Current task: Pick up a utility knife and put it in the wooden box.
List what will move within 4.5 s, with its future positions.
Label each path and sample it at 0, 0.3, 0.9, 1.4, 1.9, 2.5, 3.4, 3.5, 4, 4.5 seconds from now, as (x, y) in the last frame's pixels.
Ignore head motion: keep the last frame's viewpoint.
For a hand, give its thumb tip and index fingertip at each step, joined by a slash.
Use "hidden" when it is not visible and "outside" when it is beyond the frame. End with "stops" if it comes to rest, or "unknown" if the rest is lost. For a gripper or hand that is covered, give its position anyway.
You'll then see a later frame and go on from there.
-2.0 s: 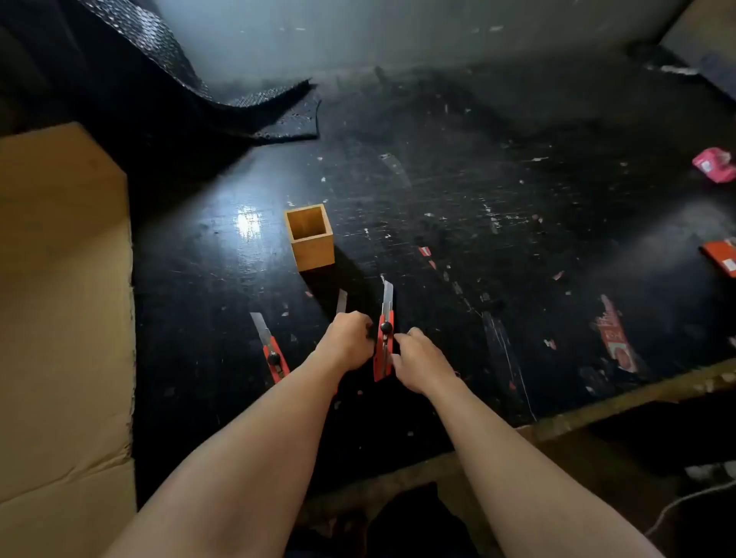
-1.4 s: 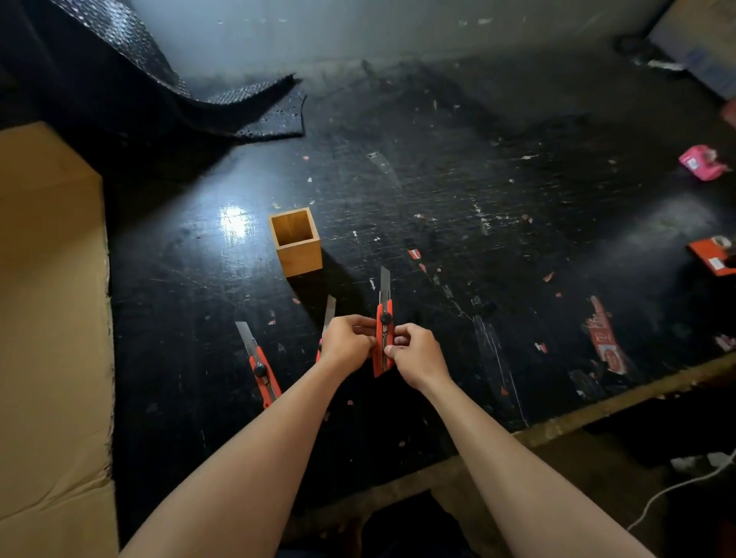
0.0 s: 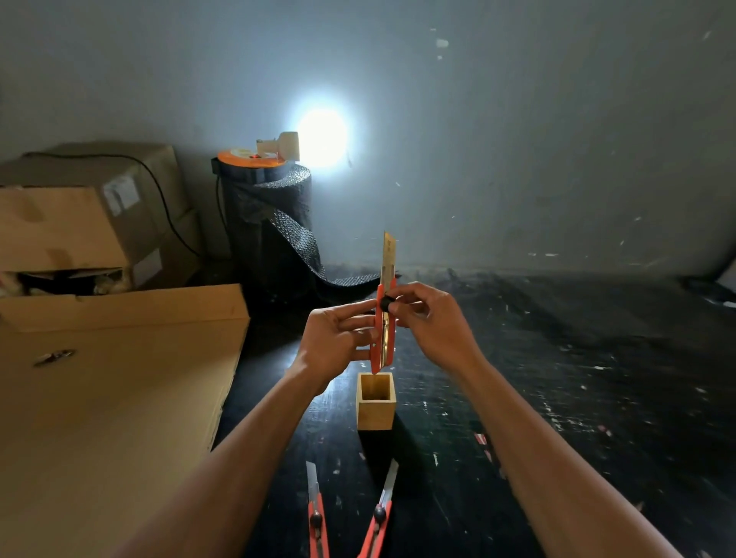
red utility knife: (384, 320) (383, 314) (373, 297) (374, 284) (377, 278) (374, 284) (370, 326) (372, 330) (377, 353) (380, 358)
left hand: (370, 342)/(379, 309) (369, 331)/(379, 298) (364, 314)/(372, 285) (365, 300)/(372, 272) (368, 294)/(372, 265) (368, 300)/(371, 271) (359, 358)/(356, 342) (360, 368)/(353, 353) (383, 399)/(359, 367) (379, 397)/(371, 376)
right hand: (391, 301)/(388, 291) (390, 301)/(386, 290) (376, 327)/(371, 319) (367, 316)/(379, 298) (376, 313)/(380, 297) (374, 316)/(379, 305) (377, 324)/(380, 320) (378, 332)/(381, 329) (383, 365)/(383, 364) (393, 368)/(392, 363)

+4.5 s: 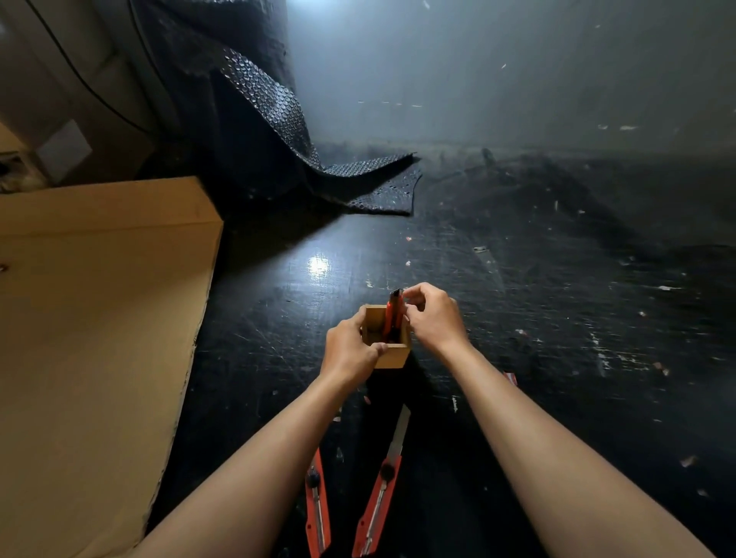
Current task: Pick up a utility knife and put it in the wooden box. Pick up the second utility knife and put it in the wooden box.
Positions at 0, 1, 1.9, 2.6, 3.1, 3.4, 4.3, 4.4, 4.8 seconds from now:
red utility knife: (383, 487) (380, 508) (402, 464) (394, 283) (397, 274) (371, 216) (394, 213) (393, 206) (390, 217)
left hand: (389, 344)/(379, 313) (372, 491)/(375, 473) (390, 462)/(397, 428) (366, 273)/(379, 227) (367, 267)/(383, 210) (361, 229)/(372, 164) (370, 220)/(380, 156) (372, 223)/(383, 157) (371, 229)/(374, 166)
right hand: (408, 303)/(406, 295) (393, 506)/(395, 476) (412, 467)/(415, 425) (403, 219)/(409, 165) (406, 208)/(400, 199) (386, 254)/(375, 249) (379, 289)/(401, 235) (390, 285)/(386, 241) (392, 291)/(394, 258)

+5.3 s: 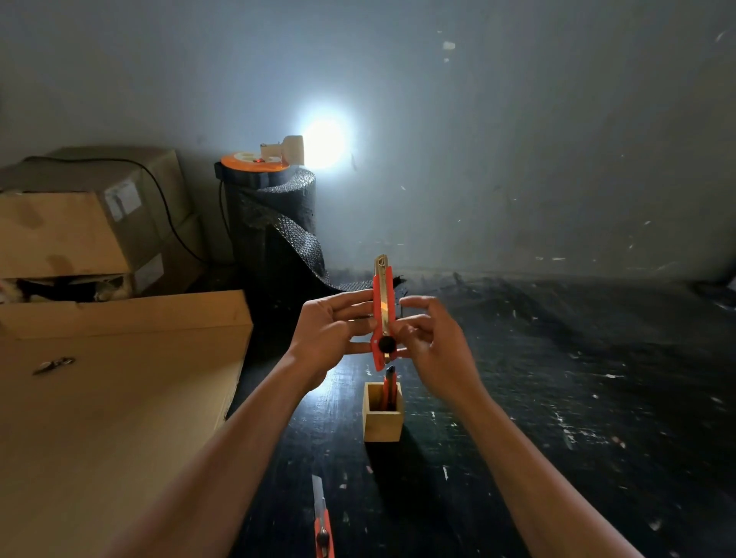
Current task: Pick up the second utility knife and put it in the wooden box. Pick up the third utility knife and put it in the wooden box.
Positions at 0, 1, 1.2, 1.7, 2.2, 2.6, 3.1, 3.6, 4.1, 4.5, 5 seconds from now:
red utility knife: (384, 312) (380, 378) (377, 381) (375, 390) stops
red utility knife: (323, 536) (323, 536) (323, 536) (323, 536) (323, 536) (322, 552) (333, 537) (363, 416) (387, 364) (392, 337) (392, 330)
left hand: (371, 327)/(377, 300) (383, 411)/(367, 386) (381, 410)/(371, 386) (381, 409)/(369, 389) (337, 480)/(332, 453) outside/(316, 548) outside/(337, 533) (354, 439)/(358, 409) (373, 385)/(378, 350) (380, 358)/(388, 326) (384, 352)/(384, 318)
right hand: (391, 324)/(396, 303) (375, 365)/(384, 367) (373, 369)/(381, 372) (387, 366)/(386, 361) (363, 438)/(365, 434) outside/(333, 548) outside/(337, 542) (371, 441)/(374, 415) (390, 353)/(385, 340) (392, 367)/(388, 354) (387, 364)/(393, 337)

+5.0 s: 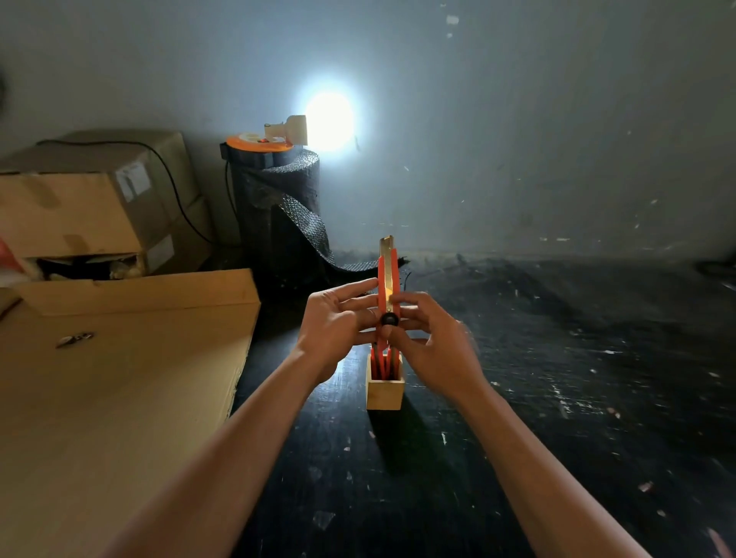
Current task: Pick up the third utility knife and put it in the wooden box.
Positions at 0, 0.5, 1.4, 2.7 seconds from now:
red utility knife: (388, 292) (394, 289) (382, 294) (396, 341)
left hand: (381, 314)/(382, 284) (384, 313)/(388, 282) (374, 320)/(379, 289) (383, 372)/(369, 347)
right hand: (384, 325)/(389, 301) (389, 321)/(400, 311) (381, 328)/(378, 308) (397, 331)/(401, 323)

